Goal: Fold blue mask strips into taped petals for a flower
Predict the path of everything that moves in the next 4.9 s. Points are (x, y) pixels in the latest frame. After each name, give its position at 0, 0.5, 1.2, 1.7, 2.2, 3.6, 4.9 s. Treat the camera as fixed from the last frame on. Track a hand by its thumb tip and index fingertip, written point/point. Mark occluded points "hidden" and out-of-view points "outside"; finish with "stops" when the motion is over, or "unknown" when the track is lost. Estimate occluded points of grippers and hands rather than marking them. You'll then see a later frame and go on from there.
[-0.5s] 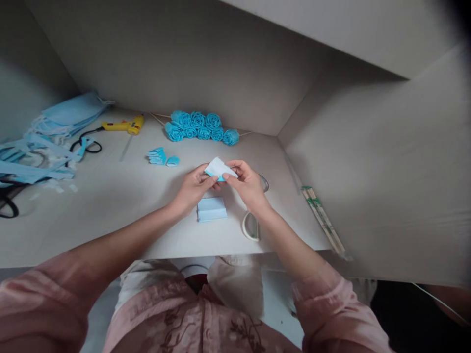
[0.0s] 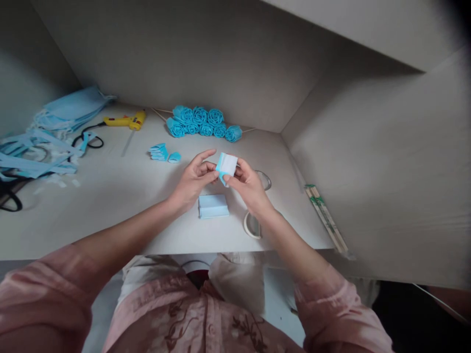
blue and white mask piece: (226, 167) (225, 164) (227, 178) (225, 184) (225, 182) (226, 180) (225, 184)
left hand: (222, 173)/(217, 152) (222, 170)/(221, 176) (229, 179)/(223, 185) (228, 177)/(224, 185) (227, 175)/(226, 182) (226, 175)/(226, 179) (227, 180)/(222, 185)
right hand: (222, 175)/(224, 157) (222, 174)/(226, 156) (228, 170)/(229, 170) (233, 176)/(228, 177) (234, 177)/(226, 177) (232, 173)/(228, 167) (227, 182)/(222, 171)

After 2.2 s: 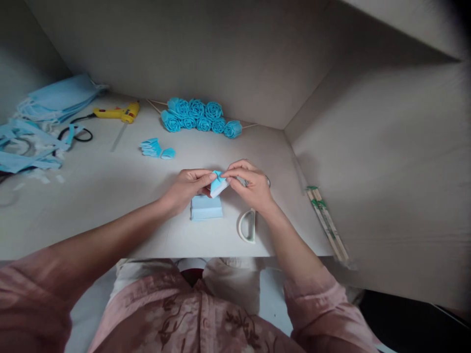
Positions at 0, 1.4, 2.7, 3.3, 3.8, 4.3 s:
right hand: (228, 177)/(220, 178) (226, 174)/(222, 167) (220, 183)/(216, 170) (224, 181)/(219, 162) (223, 178)/(219, 161) (222, 180)/(217, 165)

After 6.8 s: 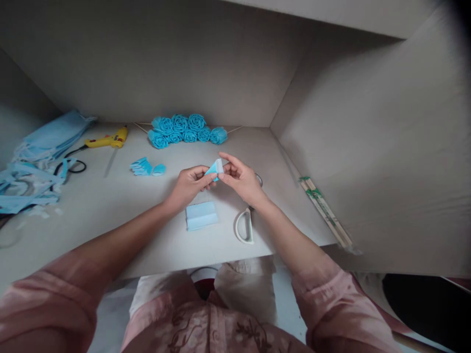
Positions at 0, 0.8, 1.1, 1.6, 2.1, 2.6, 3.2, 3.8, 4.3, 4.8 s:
blue and white mask piece: (216, 170) (216, 181) (213, 178) stops
left hand: (219, 175)/(214, 179) (222, 184)/(214, 186) (219, 179)/(214, 181) (218, 175)/(214, 179) (220, 177)/(212, 181) (216, 174)/(213, 179) (221, 181)/(215, 182) (219, 180)/(213, 180) stops
right hand: (218, 175)/(217, 154) (218, 175)/(216, 175) (222, 176)/(210, 174) (223, 174)/(210, 170) (219, 174)/(215, 160) (220, 175)/(214, 163) (221, 173)/(216, 159) (221, 174)/(215, 160) (258, 172)/(253, 169) (247, 202)/(246, 200)

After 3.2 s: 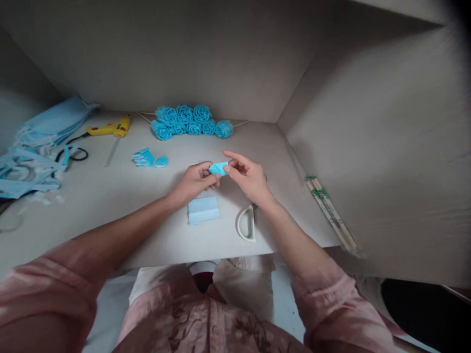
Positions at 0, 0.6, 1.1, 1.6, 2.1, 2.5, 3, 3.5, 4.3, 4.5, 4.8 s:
blue and white mask piece: (219, 169) (218, 172) (218, 171) (218, 172) (218, 172) (230, 188) (232, 207) (231, 205) (228, 200) (228, 198) (231, 185)
small white tape piece: hidden hidden hidden hidden hidden (260, 198) (238, 199) (234, 205) (231, 204) hidden hidden
left hand: (226, 177)/(219, 177) (223, 175)/(217, 175) (220, 174)/(217, 175) (221, 175)/(217, 177) (222, 176)/(218, 176) (232, 191)/(225, 194) (235, 211)/(229, 211) (235, 210)/(230, 209) (230, 205)/(227, 204) (231, 201)/(228, 201) (234, 195)/(229, 196)
right hand: (226, 168)/(221, 153) (225, 169)/(220, 155) (265, 168)/(259, 165) (250, 199)/(250, 197) (256, 198)/(252, 198) (264, 194)/(259, 193) (243, 205)/(234, 203) (241, 207)/(232, 208) (237, 197)/(229, 182) (233, 198)/(225, 181) (234, 190)/(232, 173)

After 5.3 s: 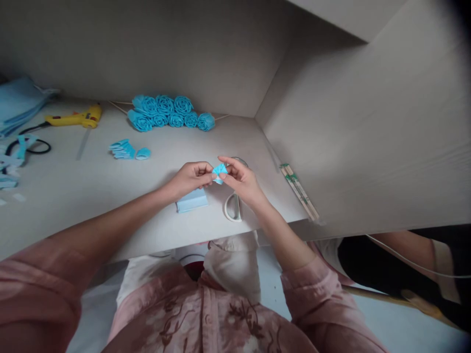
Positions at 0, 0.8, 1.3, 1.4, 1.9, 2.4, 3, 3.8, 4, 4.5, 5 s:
blue and white mask piece: (219, 173) (217, 172) (211, 167) (211, 167) (212, 167) (214, 166) (202, 168) (199, 167) stops
small white tape piece: hidden (218, 178) (212, 172) (213, 173) (214, 172) (216, 172) (204, 172) (201, 172) (200, 171) hidden hidden
small white tape piece: hidden hidden hidden hidden hidden (240, 175) (213, 148) (205, 161) (204, 162) (202, 165) (201, 165)
left hand: (218, 176)/(211, 180) (218, 178)/(205, 181) (215, 170)/(208, 174) (214, 170)/(207, 174) (215, 170)/(208, 174) (217, 170)/(208, 177) (203, 169)/(200, 177) (201, 168)/(199, 178) (201, 168)/(199, 178) (200, 167)/(202, 174) (199, 165)/(200, 171)
right hand: (219, 175)/(217, 159) (224, 163)/(219, 153) (242, 160)/(238, 151) (249, 163)/(245, 158) (237, 181)/(234, 180) (244, 174)/(241, 176) (218, 153)/(212, 154) (211, 163)/(209, 165) (210, 163)/(207, 167) (208, 166)/(203, 168) (209, 167)/(200, 162)

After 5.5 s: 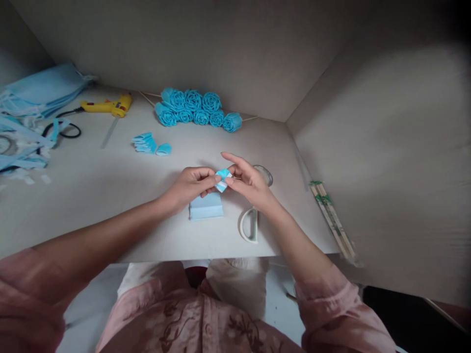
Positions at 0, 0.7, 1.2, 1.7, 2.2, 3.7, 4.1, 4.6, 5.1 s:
left hand: (224, 177)/(215, 189) (222, 178)/(215, 183) (224, 179)/(215, 182) (223, 179)/(217, 183) (224, 183)/(217, 187) (224, 181)/(217, 182) (223, 179)/(217, 181) (223, 176)/(217, 176) (223, 181)/(215, 183)
right hand: (225, 179)/(220, 155) (232, 170)/(224, 153) (232, 170)/(225, 154) (229, 173)/(222, 158) (230, 170)/(226, 156) (228, 174)/(223, 155) (227, 176)/(221, 155) (225, 178)/(220, 156) (222, 182)/(218, 156)

